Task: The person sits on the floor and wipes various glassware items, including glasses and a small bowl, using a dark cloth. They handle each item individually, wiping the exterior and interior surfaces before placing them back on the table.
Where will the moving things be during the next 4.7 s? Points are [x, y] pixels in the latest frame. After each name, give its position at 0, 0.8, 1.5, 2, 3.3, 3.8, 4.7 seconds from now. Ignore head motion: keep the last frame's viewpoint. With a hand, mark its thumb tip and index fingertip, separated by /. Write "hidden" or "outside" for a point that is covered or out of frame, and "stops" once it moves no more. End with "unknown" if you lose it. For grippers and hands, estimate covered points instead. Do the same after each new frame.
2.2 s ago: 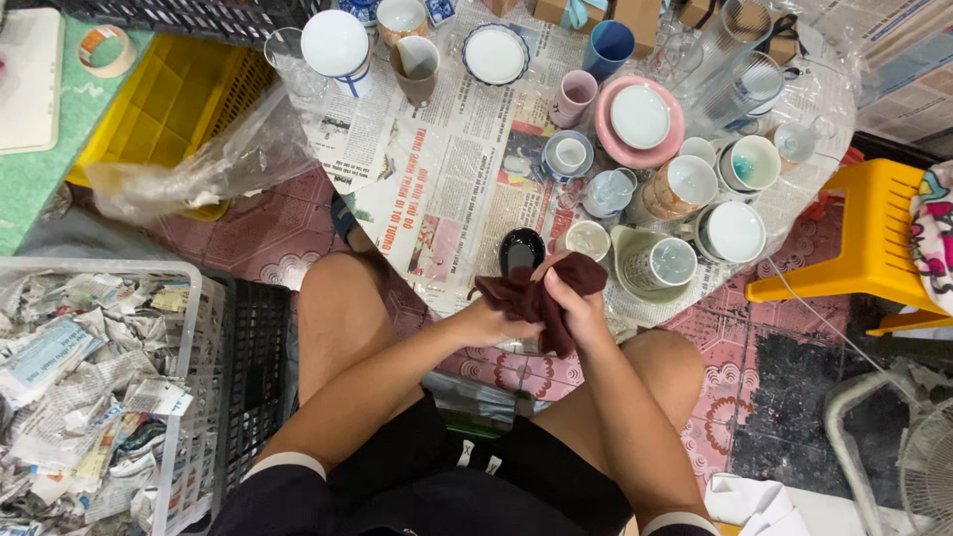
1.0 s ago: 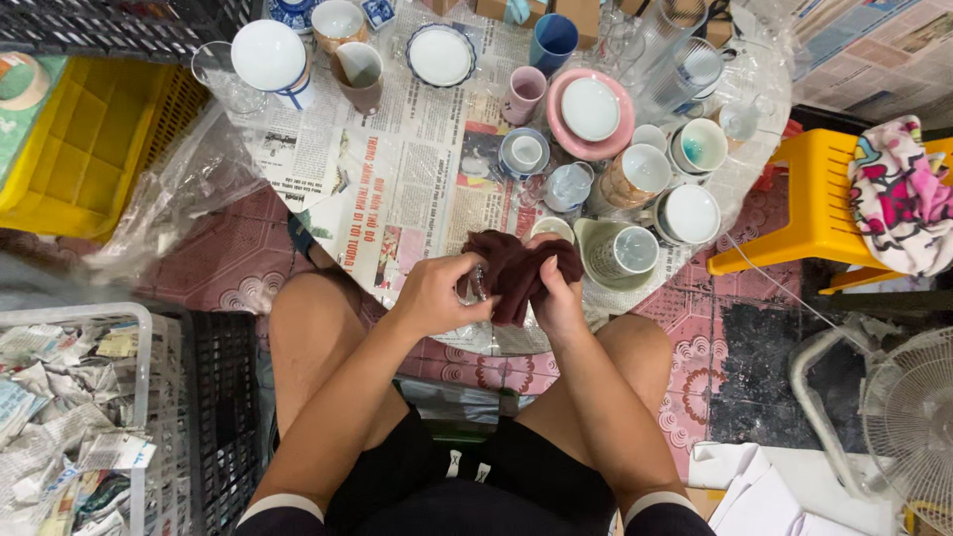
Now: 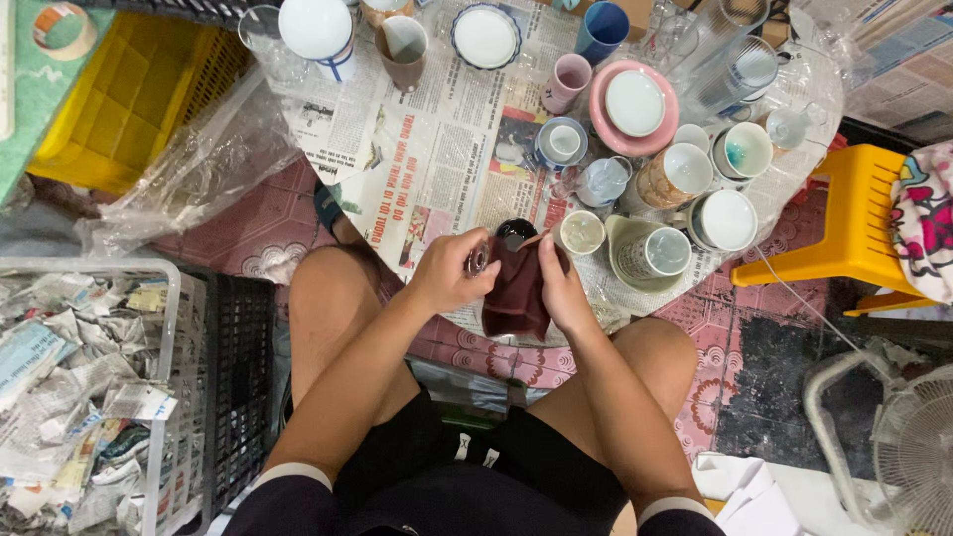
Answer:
dark maroon cloth: [515, 289] [527, 283] [529, 277] [531, 271] [566, 298] [564, 302] [549, 304]
small clear glass: [478, 262] [486, 283] [499, 308] [499, 299] [479, 263] [520, 199] [553, 134]
left hand: [498, 269]/[486, 255] [497, 259]/[500, 286] [527, 323]/[523, 295] [527, 312]/[517, 291] [473, 230]/[496, 238] [535, 203]/[533, 181] [566, 151]/[562, 113]
right hand: [549, 237]/[524, 246] [551, 277]/[538, 257] [553, 263]/[532, 243] [577, 260]/[536, 243] [625, 257]/[568, 272] [617, 262]/[560, 277] [598, 270]/[537, 292]

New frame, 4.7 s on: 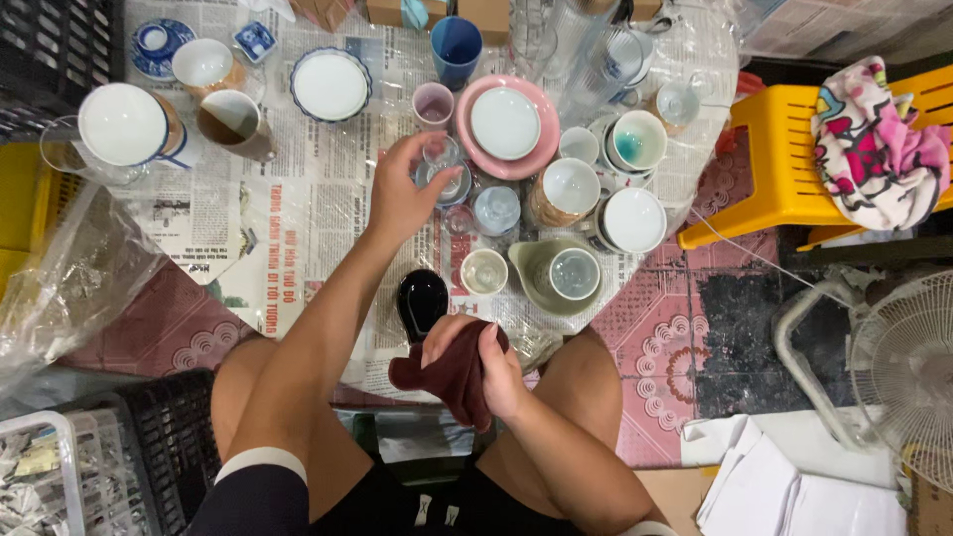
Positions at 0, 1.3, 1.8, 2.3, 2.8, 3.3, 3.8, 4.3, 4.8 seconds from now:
dark maroon cloth: [453, 372] [409, 360] [390, 388] [376, 382] [401, 350] [404, 313] [341, 347] [355, 344] [383, 332]
small clear glass: [439, 158] [416, 230] [435, 213] stops
white and brown ceramic cup: [234, 124] [234, 124] [234, 124] [250, 87] [265, 134] [288, 300] [376, 281] [367, 285] [359, 290]
left hand: [457, 174]/[440, 134] [421, 251]/[420, 211] [264, 136]/[234, 95] [292, 124]/[262, 88] [246, 118]/[241, 117] [233, 244]/[251, 227] [363, 288]/[372, 298] [367, 293]/[361, 304] [370, 309]/[347, 310]
right hand: [497, 324]/[441, 357] [442, 323]/[401, 347] [416, 377]/[379, 366] [406, 364]/[369, 368] [441, 309]/[398, 315] [448, 347]/[411, 277] [386, 386]/[362, 361] [372, 363]/[377, 285] [384, 333]/[400, 256]

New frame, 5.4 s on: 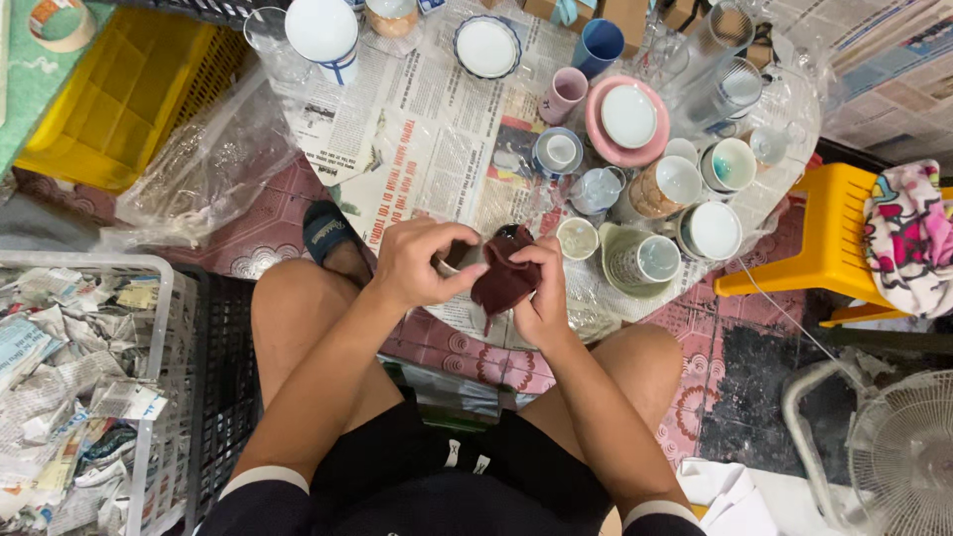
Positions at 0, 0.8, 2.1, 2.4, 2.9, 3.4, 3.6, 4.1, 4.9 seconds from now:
dark maroon cloth: [505, 277] [419, 266] [454, 261] [463, 276] [501, 282] [502, 270] [523, 266] [470, 267] [431, 219]
white and brown ceramic cup: [460, 255] [356, 266] hidden hidden [460, 263] [462, 283] [477, 306] hidden hidden
left hand: [479, 263]/[466, 242] [349, 196]/[374, 189] [416, 189]/[458, 233] [452, 221]/[458, 242] [495, 284]/[467, 255] [461, 225]/[464, 226] [481, 245]/[477, 224] [474, 279]/[471, 219] [384, 205]/[412, 178]
right hand: [509, 279]/[517, 255] [496, 296]/[486, 274] [419, 369]/[409, 339] [451, 315]/[492, 241] [477, 310]/[507, 258] [513, 289]/[529, 248] [511, 274]/[558, 242] [510, 297]/[554, 231] [508, 263]/[509, 246]

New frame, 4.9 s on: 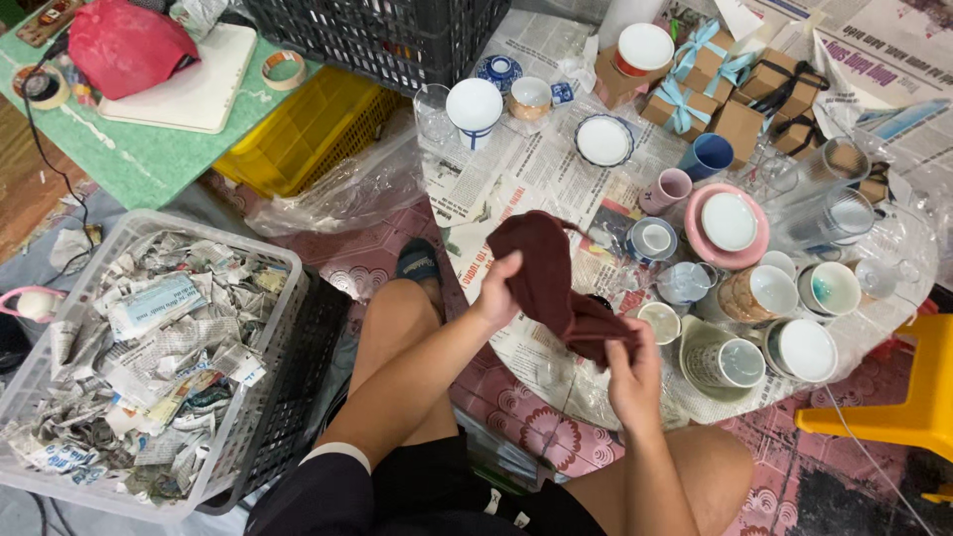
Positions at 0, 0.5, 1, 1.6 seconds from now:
dark maroon cloth: [548, 280] [597, 321] [606, 316] [597, 304]
left hand: [513, 259]/[538, 243] [597, 336]/[603, 283] [590, 334]/[590, 302] [587, 333]/[598, 270]
right hand: [609, 337]/[613, 322] [579, 351]/[620, 309] [578, 347]/[631, 318] [588, 356]/[628, 312]

